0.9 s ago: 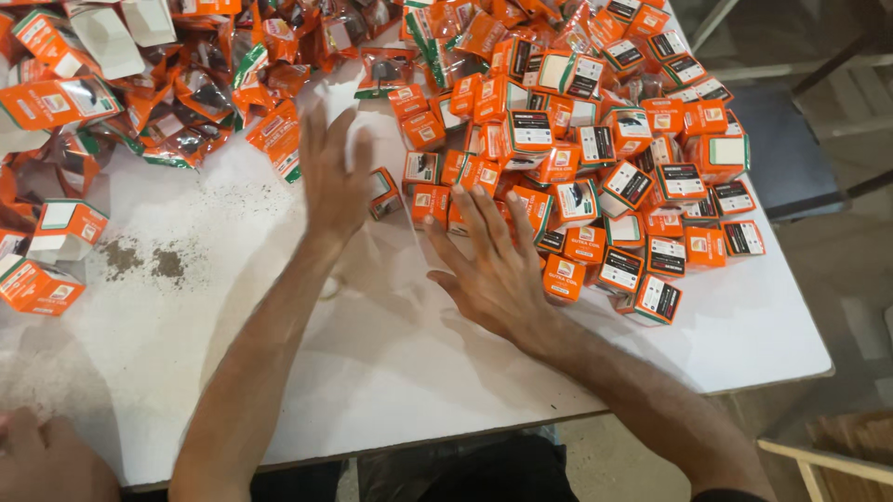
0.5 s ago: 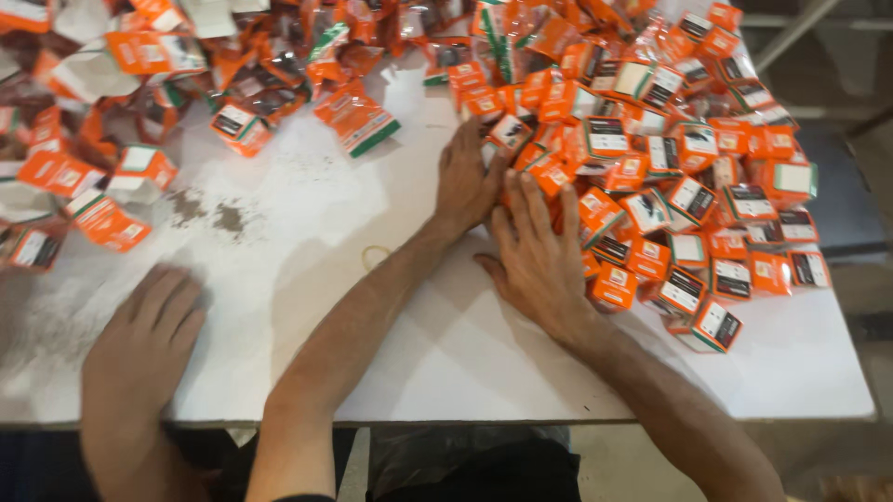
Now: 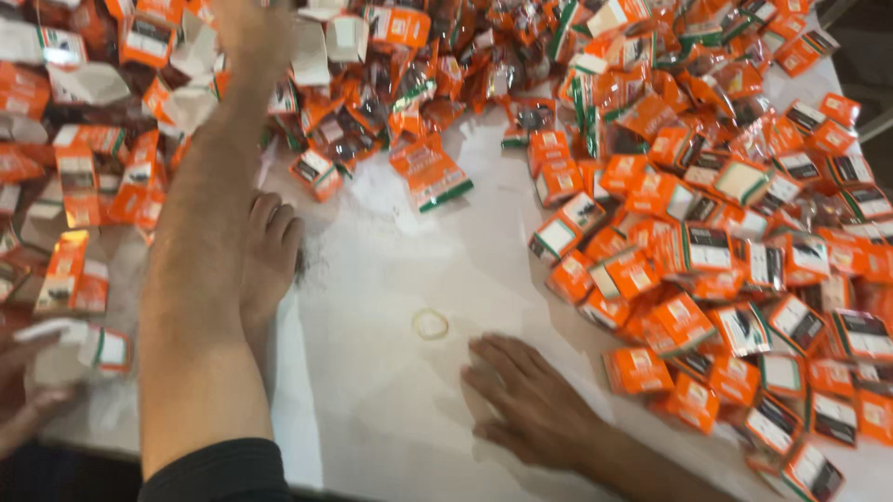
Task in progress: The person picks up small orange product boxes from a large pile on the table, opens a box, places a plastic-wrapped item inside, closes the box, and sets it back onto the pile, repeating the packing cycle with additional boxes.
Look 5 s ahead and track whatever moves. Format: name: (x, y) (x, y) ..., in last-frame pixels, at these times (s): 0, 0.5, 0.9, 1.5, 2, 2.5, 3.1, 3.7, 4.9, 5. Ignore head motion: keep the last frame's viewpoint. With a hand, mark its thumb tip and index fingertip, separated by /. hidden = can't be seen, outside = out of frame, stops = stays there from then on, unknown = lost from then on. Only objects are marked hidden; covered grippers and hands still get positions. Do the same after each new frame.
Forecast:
small orange product box: (346, 38) (346, 38) (346, 38) (438, 188) (531, 348) (537, 354) (533, 356) (530, 325) (534, 341) (529, 345)
orange plastic-wrapped item: (430, 174) (430, 174) (430, 174) (430, 174) (430, 174) (472, 269) (517, 333) hidden hidden hidden
right hand: (483, 433)/(472, 373) (502, 370)/(483, 341) (491, 387)/(484, 340) (495, 401)/(507, 332) (544, 371)/(542, 315) (528, 380)/(539, 345) (523, 372)/(542, 332) (526, 370)/(559, 314) (561, 407)/(569, 352) outside/(614, 478)

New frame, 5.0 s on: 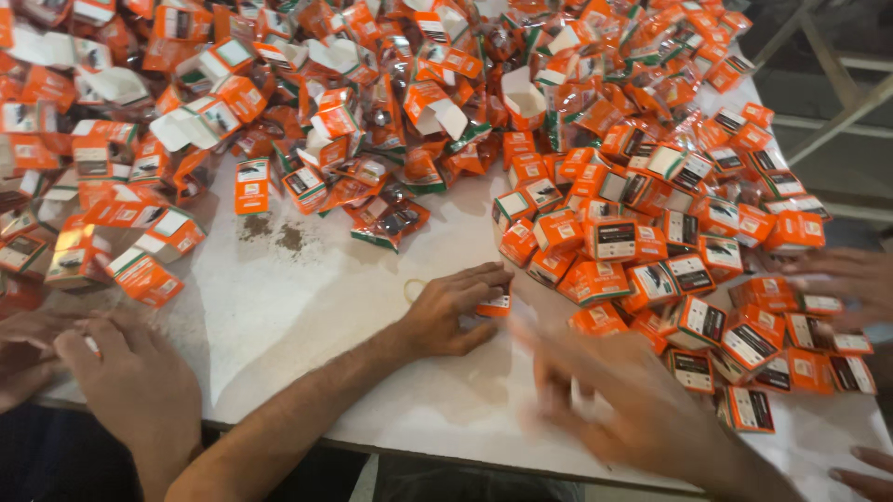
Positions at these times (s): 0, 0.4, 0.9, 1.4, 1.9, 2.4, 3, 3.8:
small orange product box: (493, 303) (502, 301) (497, 306) (645, 203) (652, 213) stops
small orange product box: (433, 112) (433, 112) (433, 112) (433, 112) (465, 112) (500, 299) (493, 305) (489, 306)
orange plastic-wrapped item: (389, 219) (389, 219) (389, 219) (389, 219) (389, 219) (389, 219) (392, 240) (418, 247)
left hand: (493, 320)/(497, 296) (497, 315)/(497, 301) (480, 329)/(485, 318) (617, 202)/(630, 173) (479, 141)/(470, 147) (414, 192)/(411, 187) (413, 276)/(409, 236) (421, 273)/(416, 239)
right hand: (548, 433)/(557, 386) (493, 356)/(538, 278) (499, 331)/(529, 264) (499, 322)/(533, 257) (501, 311)/(540, 248) (490, 328)/(503, 281) (485, 336)/(497, 282) (484, 334)/(500, 272)

